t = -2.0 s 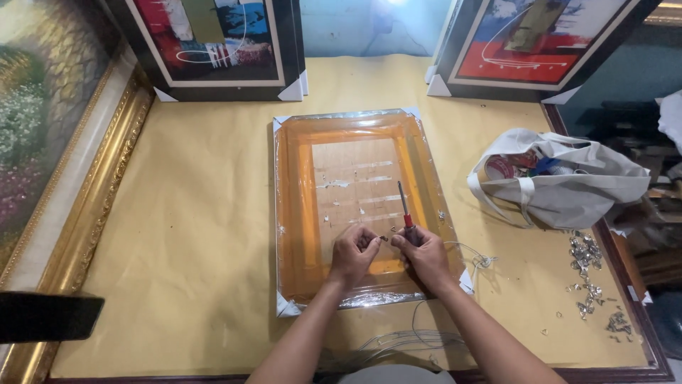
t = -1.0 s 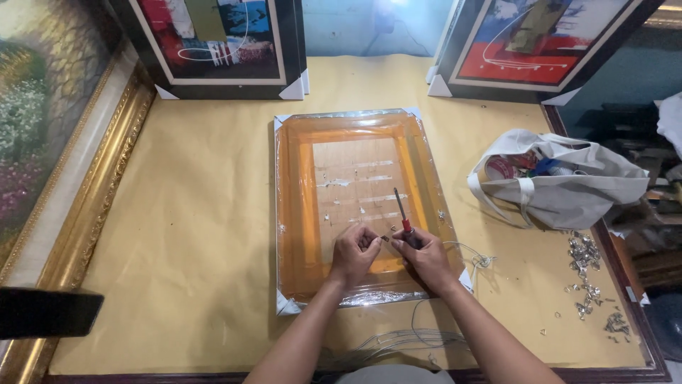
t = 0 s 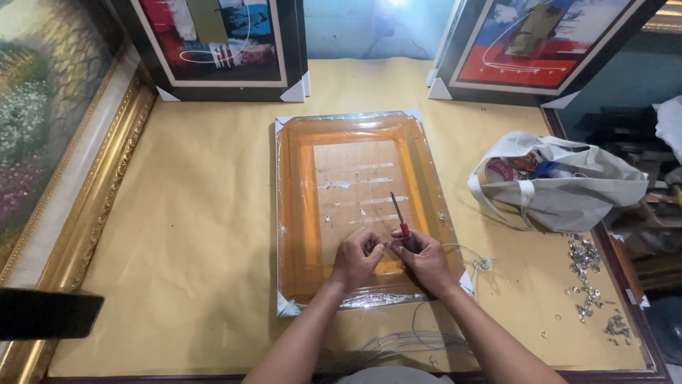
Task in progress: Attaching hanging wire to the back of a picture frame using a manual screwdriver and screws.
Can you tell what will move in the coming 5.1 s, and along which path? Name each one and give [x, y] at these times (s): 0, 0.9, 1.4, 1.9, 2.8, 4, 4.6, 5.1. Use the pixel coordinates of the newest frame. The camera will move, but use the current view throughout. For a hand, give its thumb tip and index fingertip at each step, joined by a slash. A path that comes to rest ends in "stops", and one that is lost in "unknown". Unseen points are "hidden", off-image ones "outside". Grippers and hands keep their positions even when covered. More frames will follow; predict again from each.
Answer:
red-handled screwdriver: [405, 228] [411, 219] [394, 206] [395, 209] [402, 223] stops
right hand: [393, 249]/[394, 234] [398, 237]/[400, 234] [394, 226]/[396, 223] [388, 235]/[392, 232] [386, 245]/[393, 240] stops

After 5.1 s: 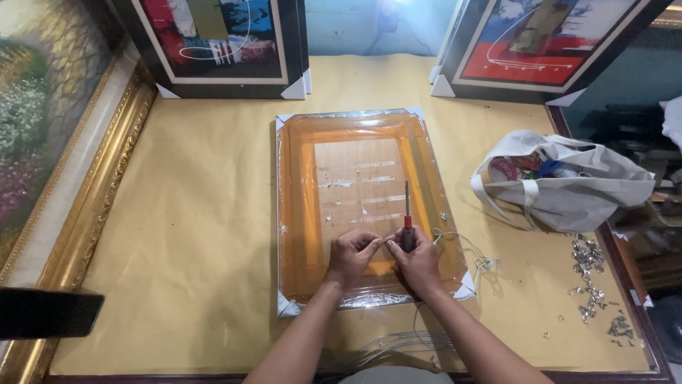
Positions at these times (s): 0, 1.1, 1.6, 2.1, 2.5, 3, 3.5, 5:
red-handled screwdriver: [408, 221] [401, 221] [402, 217] [409, 218] [399, 219] [409, 218] [407, 216] [637, 309]
small dark screw: [385, 240] [387, 242] [386, 242] [384, 239] [386, 243] [384, 239] [382, 238] [586, 318]
left hand: [382, 241]/[382, 238] [387, 248]/[386, 242] [384, 245]/[386, 237] [382, 246]/[384, 237] [384, 247]/[385, 237] [383, 244]/[382, 239] [379, 243]/[382, 238] [581, 319]/[584, 310]
right hand: [388, 245]/[396, 236] [387, 246]/[392, 237] [385, 246]/[395, 236] [389, 240]/[404, 237] [381, 249]/[390, 238] [384, 243]/[398, 236] [384, 240]/[395, 236] [633, 319]/[635, 321]

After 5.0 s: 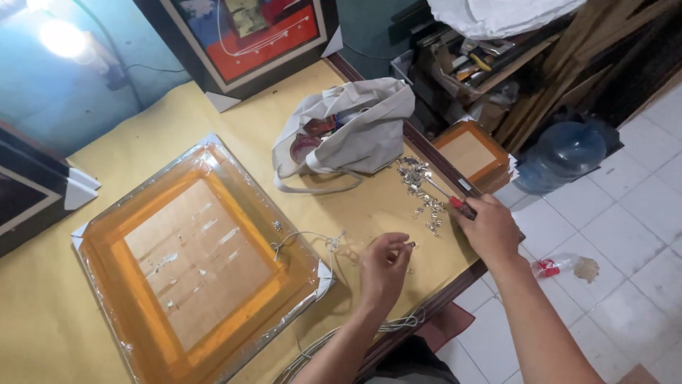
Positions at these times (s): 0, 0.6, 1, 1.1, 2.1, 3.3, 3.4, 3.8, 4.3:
red-handled screwdriver: [455, 203] [422, 207] [272, 265] [248, 272] [186, 294] [165, 307] [166, 307] [174, 301] [175, 300]
small dark screw: [411, 244] [375, 258] [249, 298] [218, 308] [164, 323] stops
left hand: [407, 249]/[407, 237] [372, 260]/[374, 253] [247, 301]/[249, 300] [216, 313]/[216, 311] [163, 329]/[160, 326] [165, 330]/[162, 326] [166, 330]/[163, 326] [161, 334]/[160, 330] [160, 334]/[156, 330]
right hand: [454, 215]/[461, 213] [418, 218]/[423, 209] [261, 286]/[261, 286] [237, 296]/[235, 294] [176, 317]/[175, 308] [163, 333]/[164, 326] [162, 333]/[163, 325] [176, 329]/[173, 321] [176, 327]/[172, 319]

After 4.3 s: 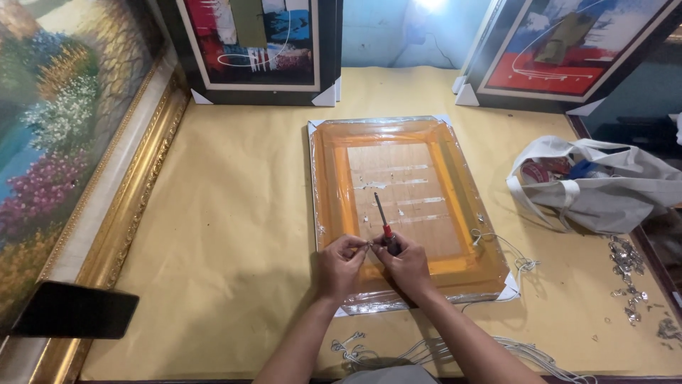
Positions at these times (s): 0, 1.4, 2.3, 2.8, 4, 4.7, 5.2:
red-handled screwdriver: [387, 230] [392, 229] [392, 228] [424, 220] [342, 228] stops
small dark screw: [370, 243] [374, 246] [372, 248] [342, 231] [320, 228] stops
left hand: [366, 248]/[366, 243] [375, 255]/[372, 249] [371, 253]/[367, 251] [341, 237]/[338, 234] [317, 237]/[317, 230] stops
right hand: [375, 251]/[373, 243] [377, 247]/[380, 239] [372, 251]/[377, 233] [412, 221]/[408, 221] [364, 237]/[350, 224] [362, 235]/[350, 222] [363, 233]/[345, 227]

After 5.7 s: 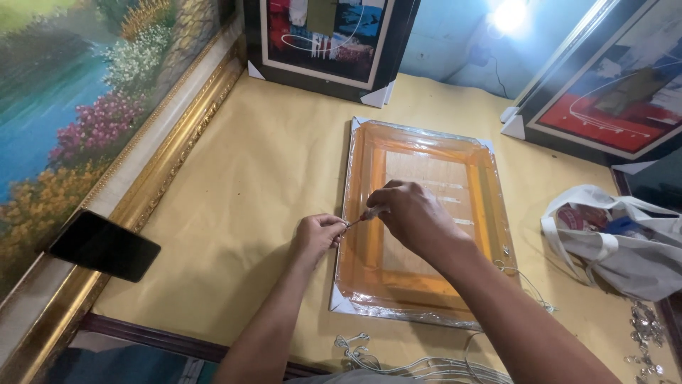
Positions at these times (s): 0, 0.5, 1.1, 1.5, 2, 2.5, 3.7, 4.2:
red-handled screwdriver: [367, 215] [363, 213] [358, 215] [356, 216] [359, 217] [364, 220] [357, 220] [354, 222]
left hand: [342, 229]/[344, 224] [342, 228]/[342, 223] [341, 228]/[343, 224] [340, 228]/[342, 222] [345, 235]/[344, 231] [345, 240]/[344, 238] stops
right hand: [383, 215]/[369, 209] [375, 210]/[360, 208] [364, 214]/[356, 213] [355, 205]/[383, 216] [369, 208]/[376, 211] [380, 216]/[382, 215] [366, 222]/[361, 216] [374, 222]/[364, 222]

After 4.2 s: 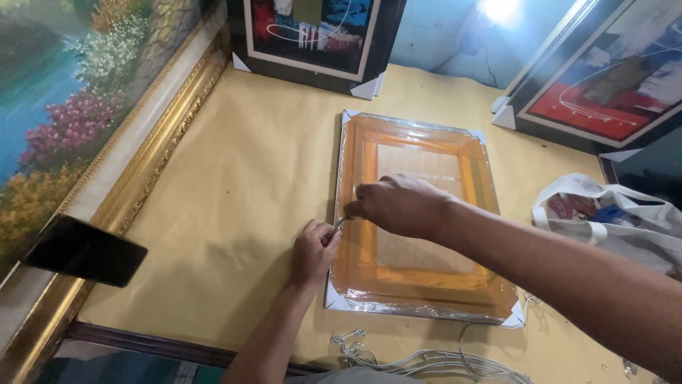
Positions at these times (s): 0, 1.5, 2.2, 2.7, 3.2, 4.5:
right hand: [369, 215]/[358, 215] [360, 215]/[358, 211] [353, 196]/[366, 202] [359, 206]/[366, 207] [365, 213]/[364, 209] [350, 201]/[362, 209]

